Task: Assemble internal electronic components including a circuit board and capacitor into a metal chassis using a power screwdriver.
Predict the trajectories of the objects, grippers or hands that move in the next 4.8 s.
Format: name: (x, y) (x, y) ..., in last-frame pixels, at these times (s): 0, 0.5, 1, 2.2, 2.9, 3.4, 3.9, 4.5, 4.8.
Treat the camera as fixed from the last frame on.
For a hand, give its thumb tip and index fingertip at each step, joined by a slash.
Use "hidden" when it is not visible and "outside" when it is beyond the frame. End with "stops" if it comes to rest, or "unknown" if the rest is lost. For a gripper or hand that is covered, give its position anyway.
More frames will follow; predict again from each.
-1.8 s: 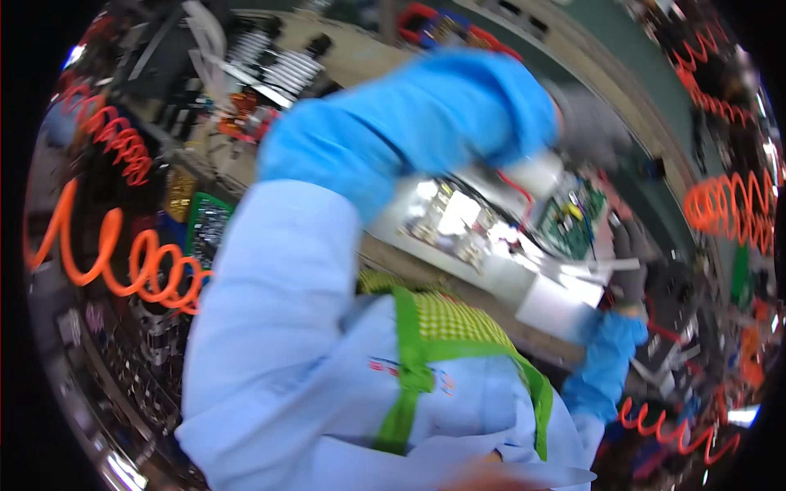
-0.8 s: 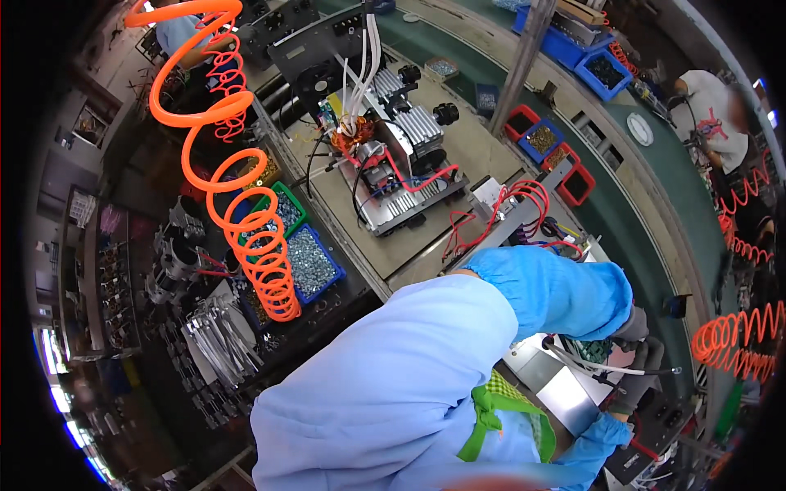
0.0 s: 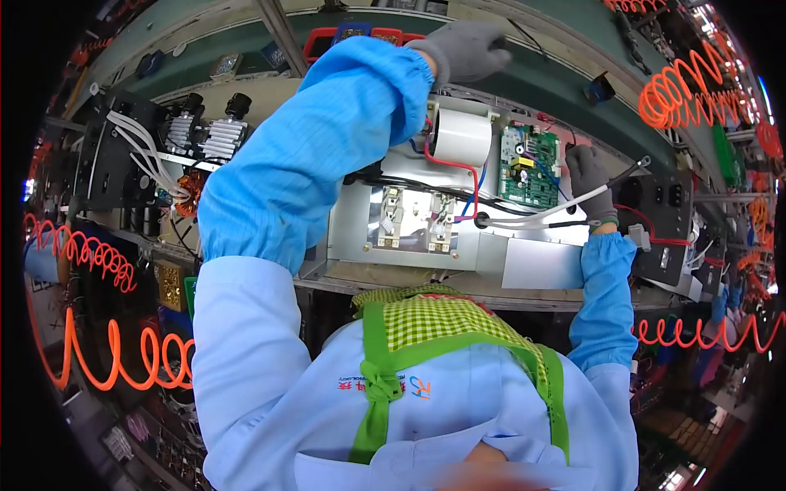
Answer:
thin black cable with a white plug: (473, 196) (473, 196) (473, 196) hidden hidden hidden (543, 198) (541, 197) (556, 176)
left hand: (509, 56)/(502, 42) (506, 70)/(501, 60) (511, 73)/(506, 60) (476, 200)/(477, 196) (486, 196)/(514, 174) (483, 204)/(488, 201) (519, 204)/(531, 191) (539, 200)/(538, 191) (548, 196)/(542, 192)
right hand: (572, 158)/(574, 154) (574, 163)/(575, 160) (571, 162)/(573, 164) (537, 211)/(539, 192) (541, 212)/(531, 198) (541, 207)/(532, 199) (578, 216)/(556, 205) (568, 212)/(561, 212) (569, 208)/(564, 203)

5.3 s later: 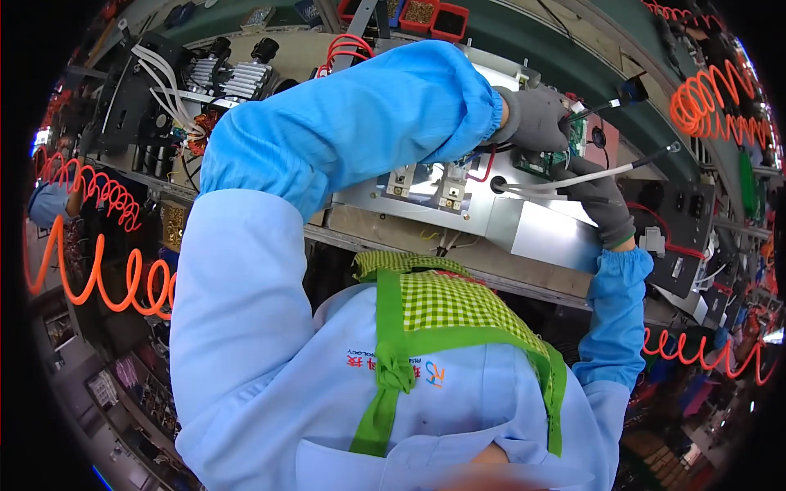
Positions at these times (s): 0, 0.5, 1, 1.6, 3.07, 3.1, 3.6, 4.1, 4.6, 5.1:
thin black cable with a white plug: (587, 113) (588, 112) (589, 130) (589, 130) (594, 126) (594, 126) (596, 131) (574, 103) (573, 107) (573, 122)
left hand: (563, 143)/(555, 133) (566, 140)/(552, 131) (562, 156)/(551, 147) (563, 155)/(556, 142) (570, 151)/(557, 147) (571, 149)/(557, 145) (563, 162)/(556, 152) (559, 143)/(560, 139) (560, 139)/(569, 123) (556, 135)/(554, 124)
right hand: (564, 176)/(559, 172) (555, 172)/(553, 167) (554, 172)/(554, 160) (557, 168)/(557, 152) (558, 173)/(556, 162) (558, 174)/(556, 164) (559, 174)/(556, 163) (565, 200)/(557, 180) (573, 131)/(570, 123) (557, 146)/(563, 141)

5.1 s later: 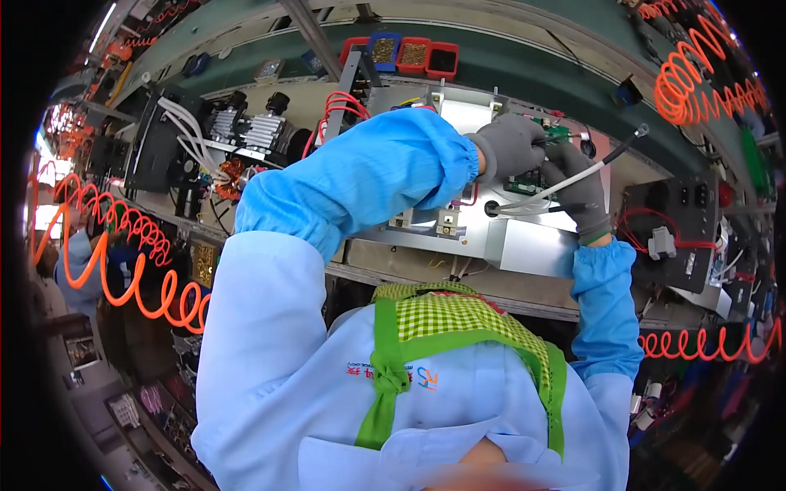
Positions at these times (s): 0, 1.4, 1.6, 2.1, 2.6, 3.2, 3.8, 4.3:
thin black cable with a white plug: (555, 139) (524, 163) (526, 164) (522, 164) hidden hidden hidden hidden
left hand: (540, 155)/(538, 144) (502, 159)/(509, 161) (504, 160)/(509, 161) (517, 152)/(517, 145) (515, 153)/(516, 144) (522, 136)/(529, 134) (520, 138)/(531, 129) (552, 151)/(554, 147)
right hand: (543, 164)/(549, 159) (526, 198)/(534, 178) (527, 194)/(534, 180) (533, 183)/(539, 180) (537, 180)/(541, 180) (562, 156)/(561, 141) (576, 153)/(582, 138) (548, 166)/(556, 153)

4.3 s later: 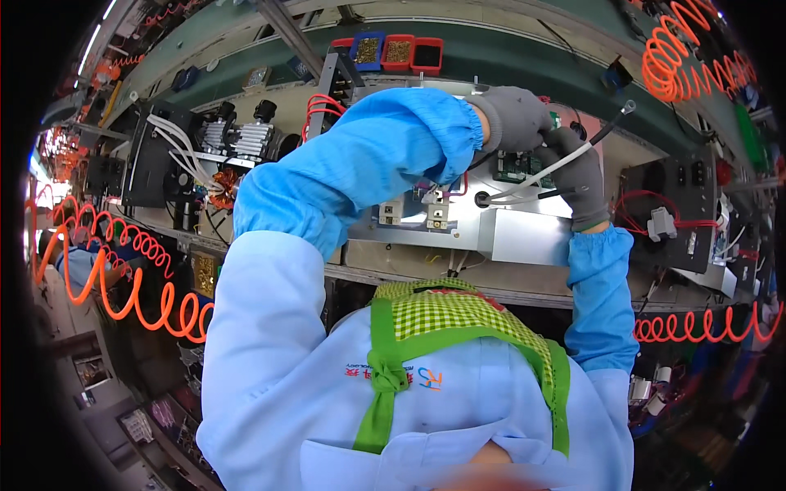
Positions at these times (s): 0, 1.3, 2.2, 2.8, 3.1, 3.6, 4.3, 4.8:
left hand: (541, 137)/(543, 133) (495, 135)/(496, 139) (493, 136)/(491, 144) (496, 141)/(498, 149) (497, 143)/(499, 149) (489, 158)/(492, 153) (495, 308)/(499, 284) (476, 317)/(500, 296)
right hand: (538, 153)/(546, 140) (508, 177)/(507, 172) (511, 193)/(508, 179) (511, 191)/(507, 179) (510, 193)/(507, 183) (529, 170)/(517, 154) (521, 322)/(518, 318) (496, 330)/(495, 329)

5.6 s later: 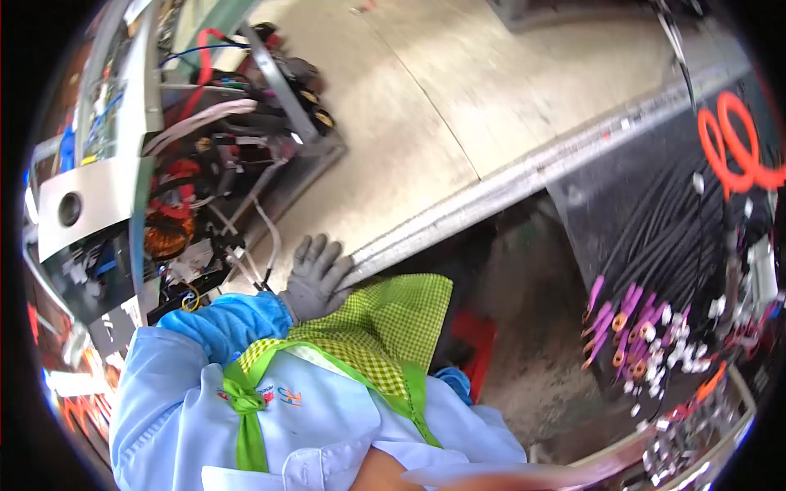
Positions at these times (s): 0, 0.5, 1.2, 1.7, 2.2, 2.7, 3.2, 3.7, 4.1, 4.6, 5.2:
black wire bundle with white connectors: hidden hidden hidden hidden hidden (149, 231) (145, 226) (153, 208) (147, 164) (141, 143) (148, 130)
left hand: (345, 292)/(349, 259) (354, 292)/(362, 258) (358, 261)/(332, 237) (242, 279)/(217, 246) (107, 252)/(65, 229) (155, 254)/(146, 246) (123, 231)/(113, 208) (126, 216)/(142, 190) (88, 337)/(74, 307) (79, 295)/(66, 247) (86, 268)/(72, 246)
right hand: (478, 332)/(481, 331) (523, 243)/(526, 239) (377, 231)/(367, 218) (130, 220)/(130, 178) (154, 225)/(134, 197) (114, 209)/(134, 182) (139, 232)/(123, 205) (151, 205)/(129, 203) (140, 174)/(134, 150) (142, 162)/(142, 129) (140, 148)/(148, 112)

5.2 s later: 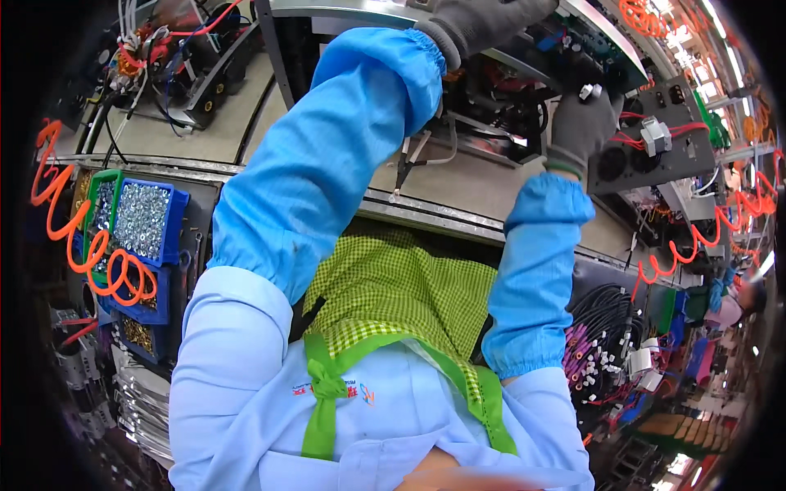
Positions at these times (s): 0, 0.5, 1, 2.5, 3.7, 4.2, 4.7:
black wire bundle with white connectors: (589, 91) (606, 117) (575, 124) hidden hidden hidden hidden
left hand: (551, 4)/outside (595, 70)/(610, 38) (578, 142)/(586, 124) outside (591, 7)/outside (578, 16)/outside (572, 4)/outside
right hand: (579, 79)/(590, 85) (630, 114)/(620, 96) (568, 142)/(563, 125) (591, 38)/(597, 50) (584, 38)/(594, 48) (582, 51)/(591, 47) (608, 82)/(602, 76)

